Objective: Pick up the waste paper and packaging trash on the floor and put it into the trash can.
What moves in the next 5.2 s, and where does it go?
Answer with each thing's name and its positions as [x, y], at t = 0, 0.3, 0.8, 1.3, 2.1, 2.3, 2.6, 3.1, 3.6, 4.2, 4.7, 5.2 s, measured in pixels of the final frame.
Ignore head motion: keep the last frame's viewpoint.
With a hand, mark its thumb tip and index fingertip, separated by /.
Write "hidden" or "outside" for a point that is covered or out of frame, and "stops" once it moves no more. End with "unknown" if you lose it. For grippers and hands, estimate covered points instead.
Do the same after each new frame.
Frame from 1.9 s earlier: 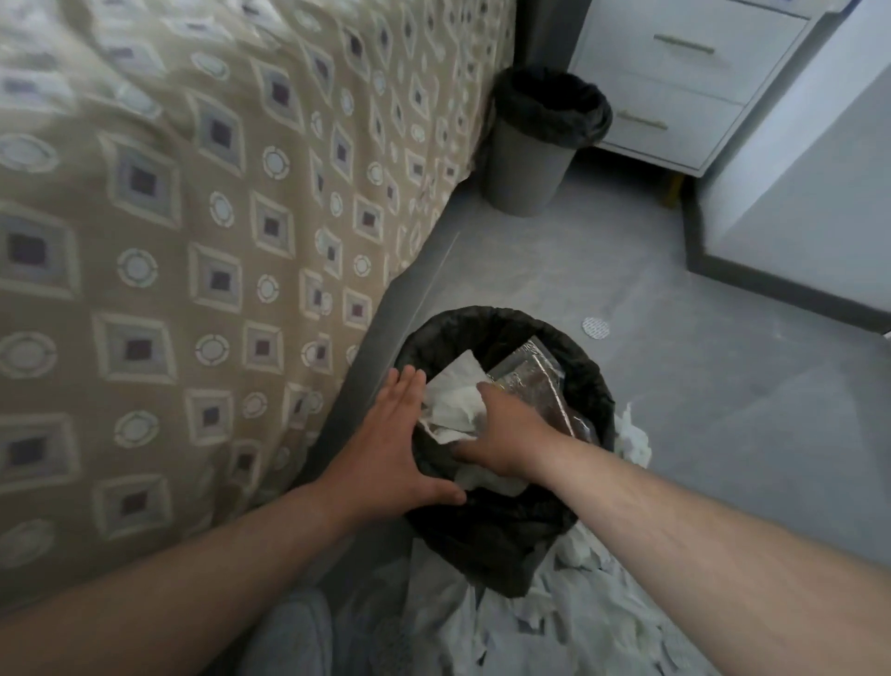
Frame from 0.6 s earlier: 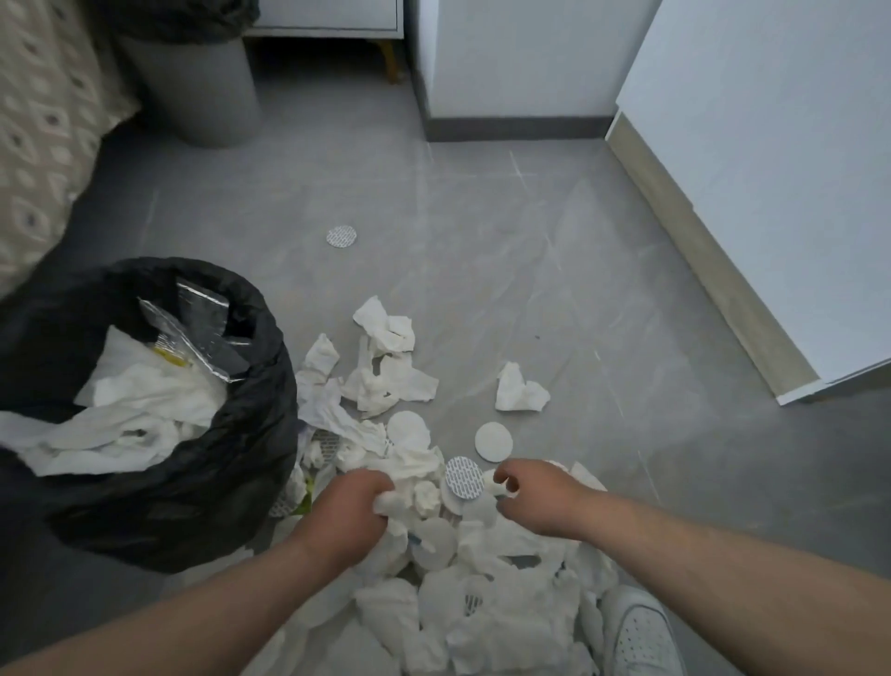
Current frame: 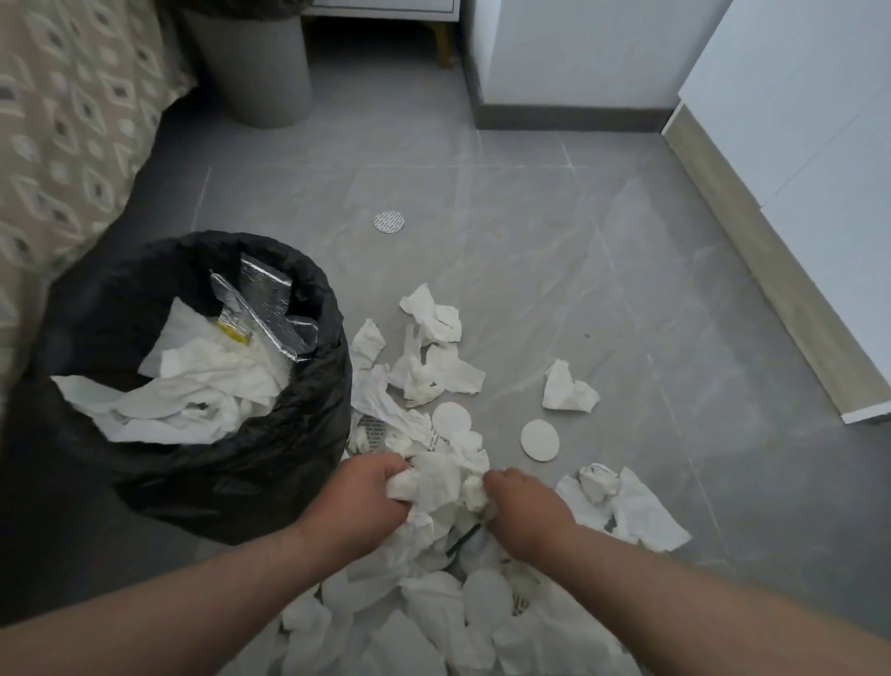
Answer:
wad of white tissues: [429, 485] [432, 478] [133, 348] [183, 356] [103, 382] [103, 382] hidden hidden hidden hidden hidden hidden
bunch of round printed seals and paper: [476, 495] [539, 499] [427, 402] [419, 408] [229, 371] [194, 367] stops
small crumpled white tissue: hidden hidden hidden hidden hidden hidden [219, 621] [295, 569] [339, 577] [381, 486] [172, 307] [128, 317]
tissue with red-printed wrapper: hidden hidden hidden hidden hidden hidden hidden hidden [495, 560] [508, 449] [401, 380] [405, 402]
left hand: [403, 498]/[402, 503] [403, 472]/[394, 475] [97, 296]/[104, 298] [171, 350]/[120, 281] [139, 461]/[63, 349] [130, 443]/[76, 347] [223, 589]/[242, 526] [335, 579]/[269, 561] [326, 594]/[333, 596] [360, 514]/[364, 513] [162, 335]/[144, 321] [113, 344]/[65, 294]
right hand: [493, 513]/[488, 486] [528, 482]/[508, 465] [395, 387]/[394, 366] [383, 389]/[373, 372] [185, 369]/[193, 320] [145, 367]/[158, 311] [464, 446]/[461, 423] [526, 532]/[528, 514] [491, 605]/[481, 528] [529, 484]/[517, 486] [394, 416]/[381, 401] [394, 439]/[374, 428]

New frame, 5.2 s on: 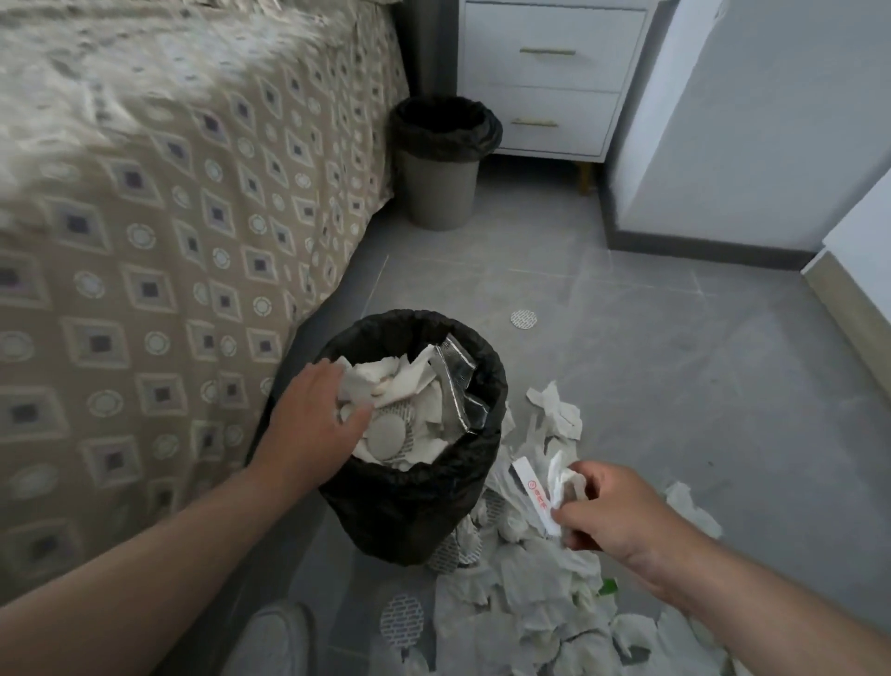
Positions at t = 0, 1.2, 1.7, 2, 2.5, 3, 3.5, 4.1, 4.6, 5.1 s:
small crumpled white tissue: [383, 381] [396, 393] hidden hidden hidden hidden hidden hidden hidden hidden
tissue with red-printed wrapper: [548, 488] [396, 386] [396, 386] [396, 386] [396, 386] [396, 386] hidden hidden hidden hidden
tissue wad with round foil seal: hidden [529, 560] [529, 560] [545, 565] [535, 560] [539, 569] [461, 455] [385, 395] hidden hidden
large crumpled white paper towel: hidden outside outside outside outside [761, 675] [615, 516] [569, 524] [371, 394] [382, 402]
left hand: [371, 397]/[343, 356] outside/[496, 594] [555, 652]/[577, 567] [564, 614]/[576, 572] [540, 596]/[563, 573] [540, 573]/[564, 557] [489, 472]/[509, 448] [404, 410]/[395, 355] [357, 447]/[325, 388] [357, 454]/[329, 390]
right hand: [561, 520]/[547, 507] [680, 595]/[670, 597] [756, 659]/[744, 661] [757, 653]/[743, 653] [755, 666]/[779, 630] [741, 644]/[732, 640] [611, 454]/[611, 436] [572, 464]/[571, 452] [388, 349]/[403, 325] [377, 463]/[389, 401]

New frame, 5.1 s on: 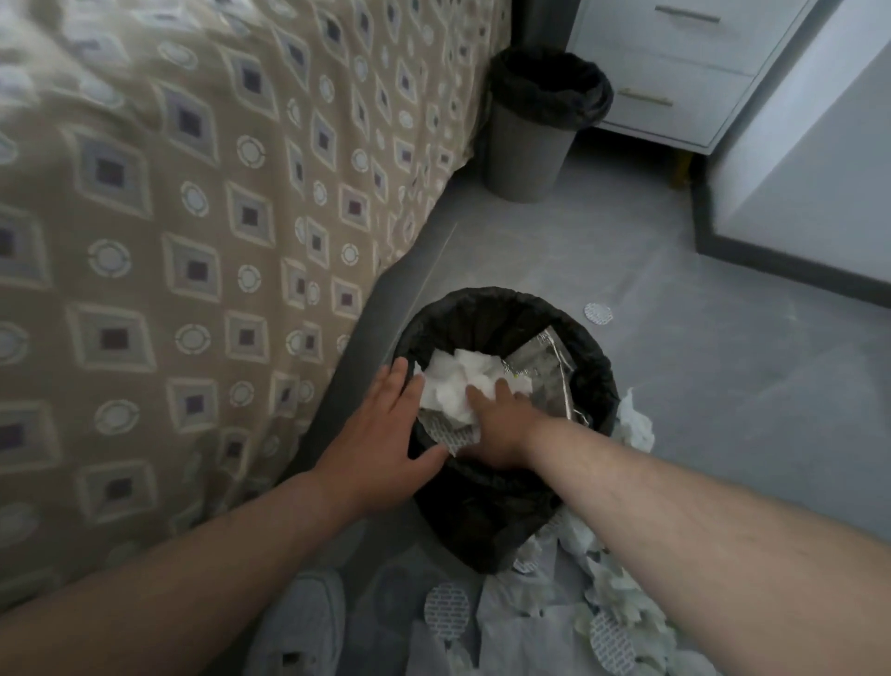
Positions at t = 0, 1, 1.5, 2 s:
large crumpled white paper towel: [466, 383] [514, 397] stops
crumpled white tissue clump: hidden [643, 582] [650, 597] [648, 599]
left hand: [451, 441]/[420, 363] [640, 587]/[611, 515] [615, 588]/[623, 584] [625, 594]/[624, 576]
right hand: [452, 449]/[467, 381] outside outside/[787, 670] outside/[760, 672]

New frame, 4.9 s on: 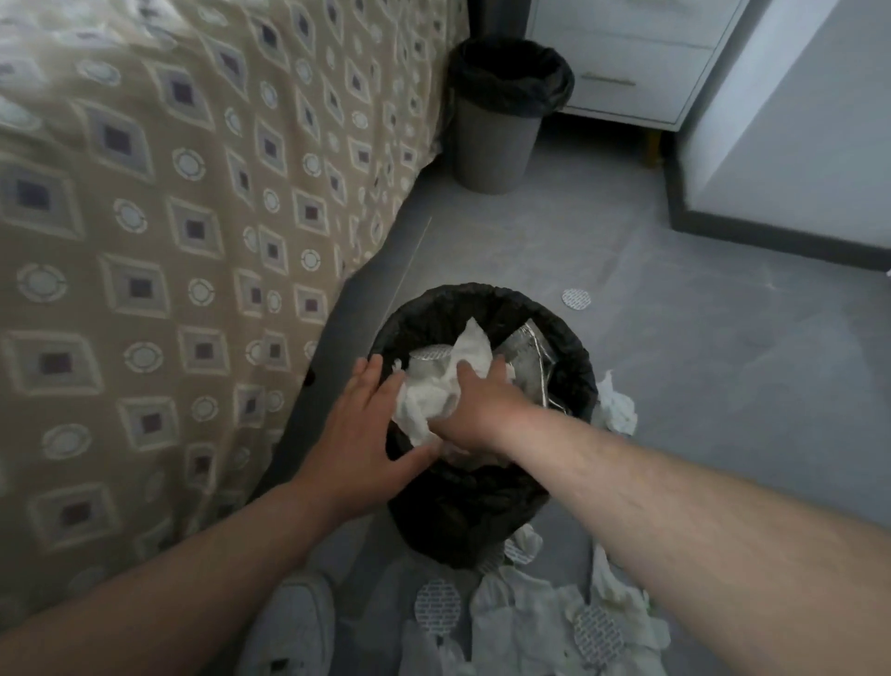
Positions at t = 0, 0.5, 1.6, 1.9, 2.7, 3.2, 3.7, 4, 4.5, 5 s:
white tissue strip: [439, 390] [445, 408] [445, 408] [445, 408] [445, 408] hidden hidden hidden hidden hidden
bunch of white tissue sheets: hidden hidden [547, 633] [554, 638] [676, 535] [443, 394] [481, 403] [450, 396] hidden hidden
white tissue with printed round seal: hidden [668, 629] [607, 601] [622, 607] [835, 519] [719, 453] [719, 467] [538, 379] [440, 383] [463, 391]
left hand: [441, 443]/[405, 360] outside/[620, 627] [544, 674]/[535, 630] outside/[555, 661] [686, 531]/[694, 521] [441, 370]/[439, 356] [482, 365]/[445, 307] [438, 425]/[397, 352] [413, 463]/[381, 356] [514, 518]/[498, 421]
right hand: [430, 417]/[460, 354] [738, 609]/[723, 576] [611, 643]/[631, 561] [661, 642]/[636, 610] [862, 545]/outside [751, 481]/[743, 480] [749, 497]/[752, 506] [564, 392]/[575, 400] [445, 451]/[431, 376] [589, 477]/[582, 410]

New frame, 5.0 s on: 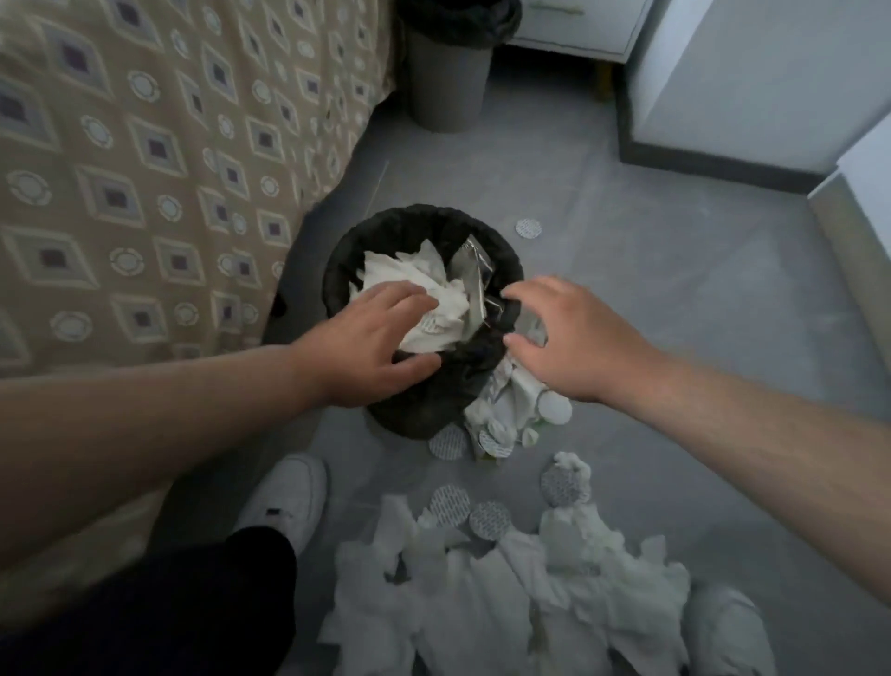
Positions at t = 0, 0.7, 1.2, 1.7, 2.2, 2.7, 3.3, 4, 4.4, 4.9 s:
handful of white tissue scraps: [397, 530] [397, 530] [424, 530] [462, 510] [489, 421] [436, 290] [417, 290] hidden hidden hidden
large bunch of white paper towels: [633, 578] [633, 578] [642, 592] [668, 594] [775, 541] [622, 378] [612, 370] [415, 284] [397, 300] [396, 299]
left hand: [441, 356]/[435, 300] [438, 569]/[368, 539] [430, 554]/[414, 548] [459, 518]/[466, 506] [514, 392]/[521, 368] [439, 276]/[432, 267] [466, 304]/[434, 254] [395, 353]/[350, 273] [391, 348]/[327, 264] [395, 347]/[333, 264]
right hand: [504, 331]/[501, 285] [604, 552]/[612, 523] [595, 609]/[604, 533] [635, 564]/[623, 522] [715, 464]/[724, 467] [620, 350]/[613, 351] [620, 338]/[609, 341] [442, 249]/[436, 243] [395, 322]/[412, 270] [380, 321]/[395, 266]

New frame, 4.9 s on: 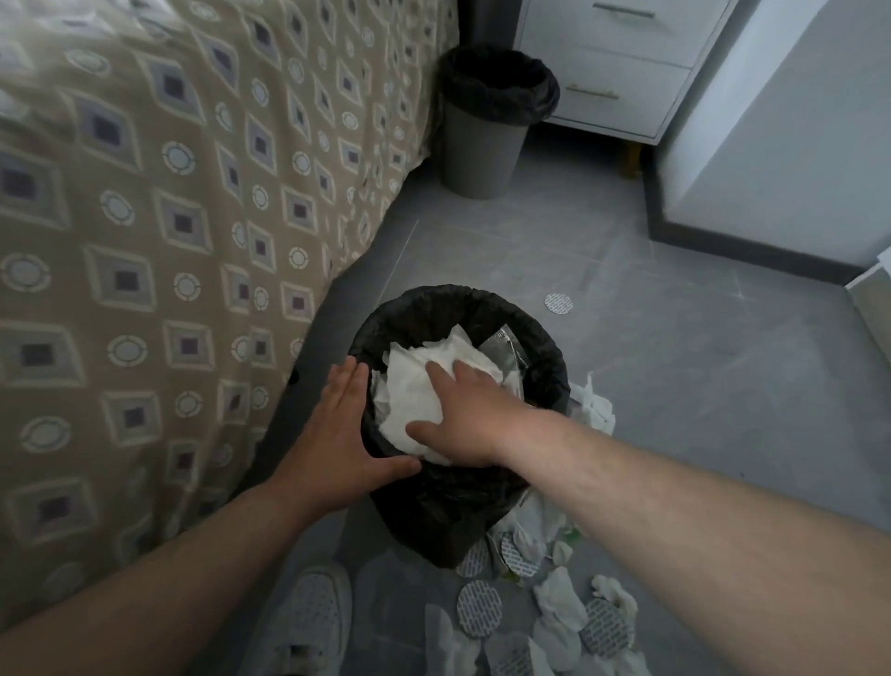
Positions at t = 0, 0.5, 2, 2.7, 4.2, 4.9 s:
flat white tissue bunch: hidden outside outside [568, 499] [434, 422] [434, 422]
crumpled white paper bunch: hidden outside outside [730, 556] [441, 373] [480, 397]
left hand: [425, 460]/[361, 354] outside/[597, 515] outside/[517, 638] [574, 444]/[548, 412] [412, 445]/[368, 357] [502, 468]/[488, 396]
right hand: [409, 425]/[429, 357] [734, 593]/[710, 556] outside [720, 559]/[707, 532] [436, 388]/[452, 337] [543, 461]/[529, 401]

